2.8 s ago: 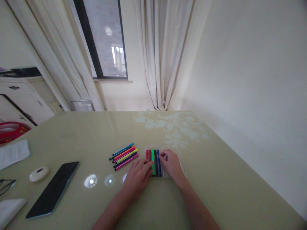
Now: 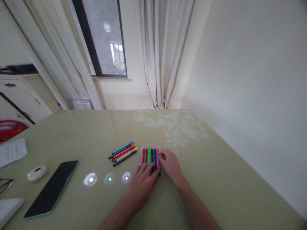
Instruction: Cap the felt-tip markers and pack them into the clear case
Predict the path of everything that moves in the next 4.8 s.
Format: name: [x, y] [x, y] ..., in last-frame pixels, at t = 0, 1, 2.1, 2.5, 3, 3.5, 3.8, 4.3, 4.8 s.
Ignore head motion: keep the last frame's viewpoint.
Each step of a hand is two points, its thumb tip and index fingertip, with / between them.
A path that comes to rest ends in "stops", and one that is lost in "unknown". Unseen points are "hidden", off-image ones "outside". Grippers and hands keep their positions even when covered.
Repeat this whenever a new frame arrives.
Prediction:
clear plastic marker case: [160, 163] [160, 163] [155, 164] stops
navy marker: [125, 158] [145, 160] [159, 163] [158, 163] [159, 164] [156, 164] stops
neon yellow marker: [126, 155] [126, 155] [126, 155] [126, 155] [129, 153] [132, 149] [153, 160] [158, 155] [161, 161]
left hand: [154, 177]/[161, 168] [145, 160]/[146, 160] [155, 179]/[162, 171] [155, 179]/[161, 171] [128, 155]/[129, 152] [130, 153]/[130, 155] [153, 165]/[152, 168] [156, 171]/[156, 166] [155, 177]/[160, 164]
right hand: [159, 156]/[156, 156] [151, 154]/[149, 156] [158, 154]/[158, 150] [159, 156]/[157, 157] [159, 153]/[157, 155] [156, 153]/[154, 155] [153, 151]/[151, 154] [159, 148]/[157, 149] [160, 153]/[158, 152]

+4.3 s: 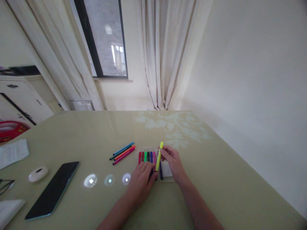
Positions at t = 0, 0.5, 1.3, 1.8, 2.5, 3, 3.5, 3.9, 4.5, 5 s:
neon yellow marker: [159, 157] [162, 162] [160, 164] stops
magenta marker: [124, 157] [124, 157] [124, 157] [128, 155] [168, 152] [163, 163] [163, 164] [160, 162] stops
orange marker: [124, 154] [124, 154] [124, 154] [124, 154] [124, 154] [124, 154] [124, 154] [129, 149] [145, 155] [170, 155]
left hand: [156, 172]/[157, 167] [156, 178]/[161, 166] [156, 178]/[161, 167] [125, 156]/[123, 159] [155, 175]/[158, 167] [156, 179]/[161, 166] [159, 182]/[163, 168] [128, 156]/[130, 150] [142, 158]/[143, 157] [160, 182]/[167, 172]
right hand: [160, 149]/[158, 150] [161, 155]/[159, 154] [160, 157]/[160, 160] [160, 153]/[159, 156] [167, 146]/[165, 145] [162, 158]/[159, 154] [162, 158]/[162, 160] [162, 152]/[161, 155] [153, 155]/[151, 158] [169, 145]/[167, 149]

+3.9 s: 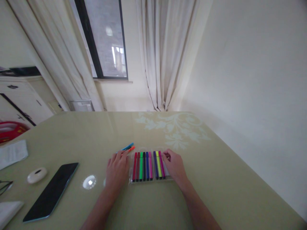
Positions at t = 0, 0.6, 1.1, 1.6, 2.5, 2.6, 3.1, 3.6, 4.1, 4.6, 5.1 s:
orange marker: [129, 150] [145, 156] [169, 156] [162, 163] [162, 164] [162, 164] [162, 164] [160, 163] stops
dark green marker: [120, 154] [120, 154] [120, 154] [120, 154] [120, 154] [120, 154] [120, 154] [122, 152] [120, 152] [122, 154] [147, 158]
left hand: [128, 157]/[130, 151] [142, 159]/[143, 159] [160, 184]/[167, 173] [156, 179]/[164, 170] [154, 180]/[165, 172] [155, 180]/[165, 172] [156, 179]/[166, 173] [121, 156]/[121, 154] [119, 156]/[118, 153] [120, 156]/[119, 156] [142, 161]/[144, 160]
right hand: [162, 153]/[161, 157] [152, 157]/[151, 159] [168, 146]/[167, 151] [162, 157]/[161, 155] [162, 157]/[160, 155] [163, 157]/[160, 150] [163, 157]/[158, 155] [163, 156]/[159, 153] [161, 156]/[158, 154] [160, 156]/[158, 158] [151, 159]/[149, 162]

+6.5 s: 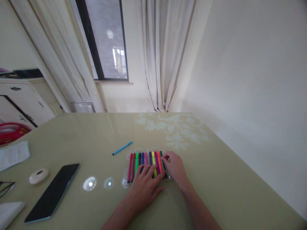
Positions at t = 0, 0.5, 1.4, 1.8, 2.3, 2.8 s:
light blue marker: [122, 148] [122, 148] [154, 159] [169, 159] [166, 163] [166, 165]
left hand: [161, 187]/[165, 172] [138, 158]/[140, 151] [148, 164]/[151, 160] [157, 182]/[166, 172] [159, 184]/[165, 172] [158, 184]/[165, 172]
right hand: [164, 158]/[163, 160] [164, 158]/[163, 160] [155, 154]/[152, 157] [165, 149]/[164, 156] [166, 159]/[164, 154] [165, 158]/[161, 151]

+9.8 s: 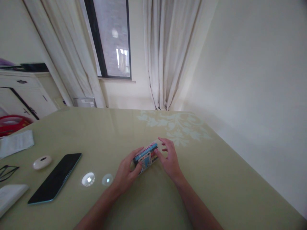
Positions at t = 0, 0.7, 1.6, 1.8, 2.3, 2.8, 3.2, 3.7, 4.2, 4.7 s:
light blue marker: [146, 152] [150, 152] [145, 157] [144, 159] hidden hidden hidden hidden hidden hidden
right hand: [157, 149]/[158, 139] [156, 152]/[154, 145] [155, 153]/[152, 150] [154, 156]/[150, 149] [147, 165]/[140, 157] [145, 163]/[140, 153] [148, 161]/[141, 153] [145, 165]/[136, 156] [150, 163]/[140, 157] [148, 162]/[139, 156]

